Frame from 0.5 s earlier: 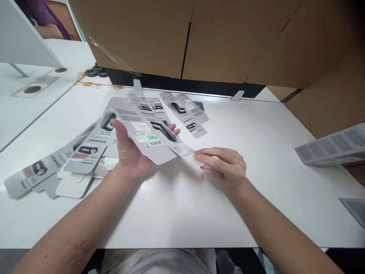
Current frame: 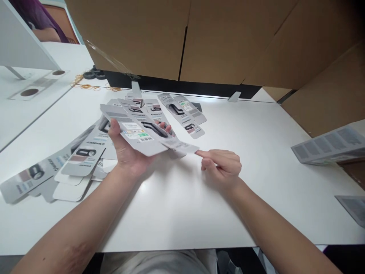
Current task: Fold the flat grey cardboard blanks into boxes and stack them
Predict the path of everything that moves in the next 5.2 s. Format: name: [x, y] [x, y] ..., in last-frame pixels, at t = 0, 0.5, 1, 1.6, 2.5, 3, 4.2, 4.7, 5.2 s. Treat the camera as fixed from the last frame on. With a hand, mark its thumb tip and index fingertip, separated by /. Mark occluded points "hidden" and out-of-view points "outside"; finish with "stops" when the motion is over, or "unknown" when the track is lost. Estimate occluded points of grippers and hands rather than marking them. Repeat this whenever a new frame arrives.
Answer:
grey printed cardboard box blank: [145, 131] [151, 136] [155, 127] [169, 132] [162, 125] [157, 130] [175, 146] [183, 142] [154, 129]
left hand: [123, 111]/[155, 114] [124, 121]/[163, 123] [159, 124]/[158, 120] [184, 141]/[174, 128] [149, 116]/[150, 115] [154, 120]/[157, 120] [173, 133]/[184, 133] [179, 150]/[197, 146] [146, 116]/[154, 117]
right hand: [202, 158]/[190, 157] [173, 180]/[183, 176] [177, 170]/[177, 153] [187, 147]/[189, 144] [193, 145]/[193, 153] [195, 151]/[187, 142] [195, 166]/[206, 173] [192, 160]/[181, 161] [202, 142]/[198, 137]

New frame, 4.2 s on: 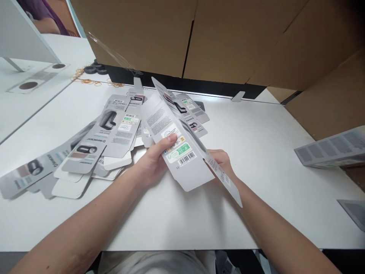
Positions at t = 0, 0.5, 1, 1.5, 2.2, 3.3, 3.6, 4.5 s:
grey printed cardboard box blank: [178, 145] [187, 141] [157, 127] [172, 132] [182, 145] [172, 129] [148, 120] [166, 122]
left hand: [177, 131]/[188, 132] [185, 150]/[202, 145] [149, 112]/[157, 114] [174, 125]/[179, 125] [179, 134]/[193, 144] [173, 127]/[178, 126] [147, 112]/[152, 110] [173, 132]/[177, 117]
right hand: [200, 166]/[208, 173] [196, 159]/[184, 160] [206, 142]/[201, 136] [195, 155]/[198, 153] [192, 195]/[199, 162] [195, 150]/[204, 155] [195, 146]/[199, 158] [198, 144]/[205, 157]

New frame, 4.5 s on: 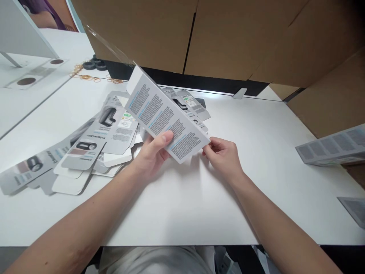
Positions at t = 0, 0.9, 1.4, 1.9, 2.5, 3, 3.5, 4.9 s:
grey printed cardboard box blank: [167, 118] [158, 115] [161, 119] [174, 128] [174, 129] [175, 130] [177, 127] [209, 136]
left hand: [174, 128]/[177, 113] [165, 116]/[168, 110] [163, 115]/[172, 115] [187, 133]/[191, 131] [188, 132]/[195, 132] [189, 134]/[194, 129] [187, 137]/[187, 125] [202, 175]/[200, 143]
right hand: [198, 141]/[205, 154] [195, 143]/[201, 163] [192, 158]/[207, 121] [190, 160]/[212, 124] [188, 163]/[213, 128] [189, 165]/[210, 127] [196, 156]/[202, 137] [198, 174]/[204, 136]

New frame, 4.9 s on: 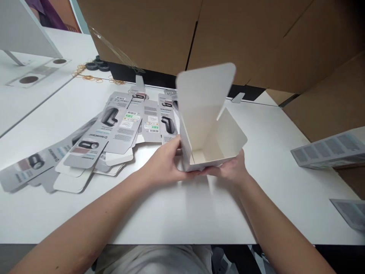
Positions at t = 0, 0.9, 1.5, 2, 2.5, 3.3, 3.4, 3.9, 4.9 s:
grey printed cardboard box blank: [210, 137] hidden hidden [318, 197] stops
grey printed cardboard box blank: [160, 122] [160, 124] [160, 124] [165, 126] [170, 131] [171, 124] [169, 123] [159, 132] [152, 127]
left hand: [202, 175]/[200, 144] [185, 162]/[176, 137] [185, 162]/[176, 138] [186, 162]/[180, 140] [171, 143]/[162, 128] [174, 132]/[162, 116] [176, 130]/[168, 119] [135, 108]/[167, 118] [139, 110]/[161, 115]

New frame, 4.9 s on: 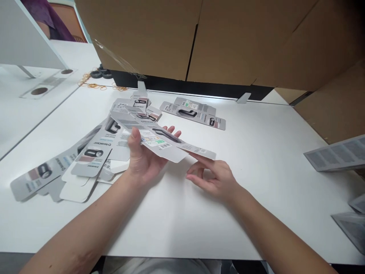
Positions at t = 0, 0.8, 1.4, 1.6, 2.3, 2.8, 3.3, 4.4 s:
grey printed cardboard box blank: [154, 135] [159, 139] [155, 122] [156, 120] [171, 133] [168, 128] [174, 132] [175, 145]
left hand: [139, 123]/[162, 123] [156, 135]/[170, 128] [164, 127]/[159, 119] [168, 127]/[157, 117] [174, 130]/[167, 123] [167, 126]/[161, 118] [168, 124]/[168, 121] [171, 131]/[180, 135]
right hand: [188, 174]/[184, 152] [179, 183]/[181, 172] [188, 173]/[187, 172] [202, 158]/[209, 164] [197, 154]/[197, 162] [198, 157]/[208, 170] [206, 152]/[204, 153] [193, 168]/[195, 171]

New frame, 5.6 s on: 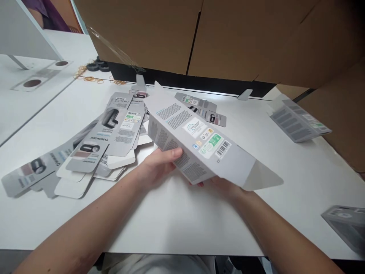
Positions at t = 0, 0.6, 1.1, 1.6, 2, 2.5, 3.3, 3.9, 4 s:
grey printed cardboard box blank: [194, 143] [168, 131] [183, 150] [188, 150] [160, 123] [150, 118] [156, 120] [162, 125] [163, 126]
left hand: [187, 146]/[201, 149] [162, 117]/[170, 121] [186, 143]/[194, 142] [197, 152]/[198, 150] [167, 122]/[167, 121] [156, 113]/[159, 114] [156, 116]/[167, 116] [161, 117]/[174, 121] [162, 117]/[175, 122]
right hand: [199, 156]/[188, 167] [202, 157]/[202, 157] [192, 173]/[209, 181] [208, 165]/[217, 181] [201, 154]/[209, 158] [204, 150]/[207, 165] [207, 150]/[211, 166] [205, 156]/[207, 178] [204, 155]/[209, 178]

